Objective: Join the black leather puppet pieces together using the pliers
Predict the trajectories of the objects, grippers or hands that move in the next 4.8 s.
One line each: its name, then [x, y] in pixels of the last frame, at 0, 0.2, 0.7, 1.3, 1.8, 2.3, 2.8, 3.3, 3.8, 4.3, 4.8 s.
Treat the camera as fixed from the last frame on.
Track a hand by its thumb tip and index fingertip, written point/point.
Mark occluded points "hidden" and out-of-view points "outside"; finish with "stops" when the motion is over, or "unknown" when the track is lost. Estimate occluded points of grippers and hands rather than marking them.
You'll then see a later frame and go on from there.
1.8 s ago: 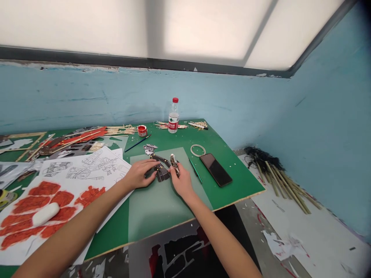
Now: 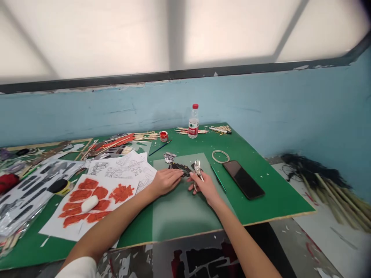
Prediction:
silver metal pliers: [198, 170] [203, 167] [206, 169] [201, 196] [199, 195] [216, 203] [230, 193] [209, 197] [200, 197] stops
left hand: [179, 178]/[185, 174] [179, 181]/[186, 178] [177, 185]/[188, 183] [178, 185]/[185, 184] [178, 186]/[185, 185] [180, 186]/[185, 185] [181, 184]/[186, 183] [178, 184]/[186, 181] stops
right hand: [188, 172]/[191, 175] [191, 172]/[196, 173] [203, 169]/[199, 178] [199, 188]/[204, 209] [201, 189]/[203, 210] [214, 213]/[217, 219] [216, 199]/[222, 198] [207, 187]/[210, 210] [201, 189]/[203, 212] [198, 193]/[204, 210] [200, 191]/[205, 211]

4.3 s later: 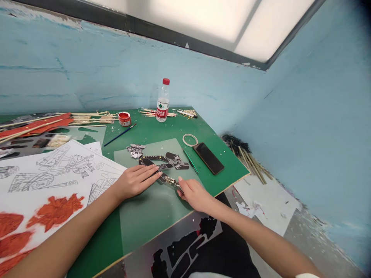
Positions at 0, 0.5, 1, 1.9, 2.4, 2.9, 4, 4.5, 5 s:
silver metal pliers: [175, 183] [175, 184] [174, 183] [174, 183] [174, 183] [173, 183] [174, 188] [174, 192] [174, 186]
left hand: [151, 177]/[161, 174] [152, 177]/[160, 174] [152, 178]/[161, 174] [155, 177]/[161, 175] [152, 178]/[162, 177] [151, 178]/[163, 177] [152, 182]/[161, 179] [161, 188]/[166, 174] [161, 186]/[165, 176]
right hand: [175, 180]/[183, 196] [176, 179]/[184, 197] [177, 180]/[183, 196] [178, 180]/[183, 196] [178, 180]/[184, 197] [177, 181]/[182, 198] [180, 184]/[182, 200] [181, 186]/[181, 201] [179, 182]/[185, 199]

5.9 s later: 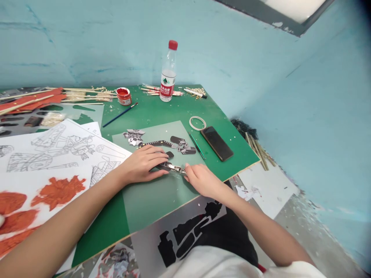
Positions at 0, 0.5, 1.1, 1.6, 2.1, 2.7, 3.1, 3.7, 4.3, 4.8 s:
silver metal pliers: [179, 169] [178, 168] [176, 165] [177, 164] [177, 159] [165, 163] [162, 162] [179, 155] [178, 168] [178, 167]
black leather jointed puppet: [151, 150] [154, 151] [153, 152] [153, 152] [156, 153] [140, 154] [139, 156] [152, 146] [163, 151] [160, 149]
left hand: [166, 171]/[169, 161] [166, 171]/[167, 162] [166, 172]/[166, 163] [165, 171]/[167, 162] [166, 167]/[158, 163] [183, 163]/[189, 166] [175, 158]/[187, 161] [169, 151]/[164, 166] [165, 161]/[146, 171] [165, 161]/[154, 175]
right hand: [185, 166]/[189, 182] [188, 169]/[189, 173] [186, 165]/[187, 170] [186, 162]/[187, 170] [185, 159]/[186, 166] [171, 165]/[171, 170] [169, 167]/[171, 169] [189, 157]/[188, 164] [181, 165]/[193, 173] [180, 158]/[192, 174]

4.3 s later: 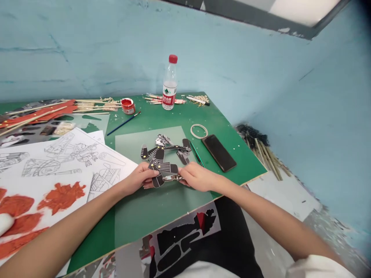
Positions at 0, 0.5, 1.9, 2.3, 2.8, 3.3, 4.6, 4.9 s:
silver metal pliers: [175, 178] [175, 177] [165, 134] [164, 143] [168, 150] stops
black leather jointed puppet: [161, 160] [157, 159] [144, 161] [145, 162] [145, 160] [146, 163] stops
left hand: [161, 171]/[143, 180] [161, 170]/[150, 184] [154, 151]/[152, 145] [156, 152]/[152, 150] [153, 149]/[148, 149] [157, 153]/[153, 148] stops
right hand: [179, 175]/[190, 183] [178, 168]/[189, 185] [159, 145]/[161, 146] [164, 143]/[167, 157] [174, 147]/[174, 163] [172, 148]/[174, 164] stops

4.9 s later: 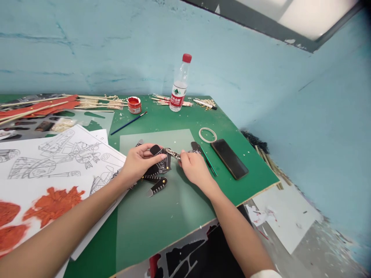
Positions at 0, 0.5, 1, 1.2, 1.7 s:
black leather jointed puppet: [155, 168] [155, 168] [155, 165] [151, 165] [146, 167]
left hand: [167, 155]/[163, 149] [168, 155]/[163, 149] [168, 161]/[159, 166] [206, 201]/[195, 191] [198, 154]/[191, 150]
right hand: [181, 151]/[180, 169] [181, 151]/[180, 169] [183, 150]/[179, 165] [184, 149]/[180, 160] [178, 149]/[174, 156]

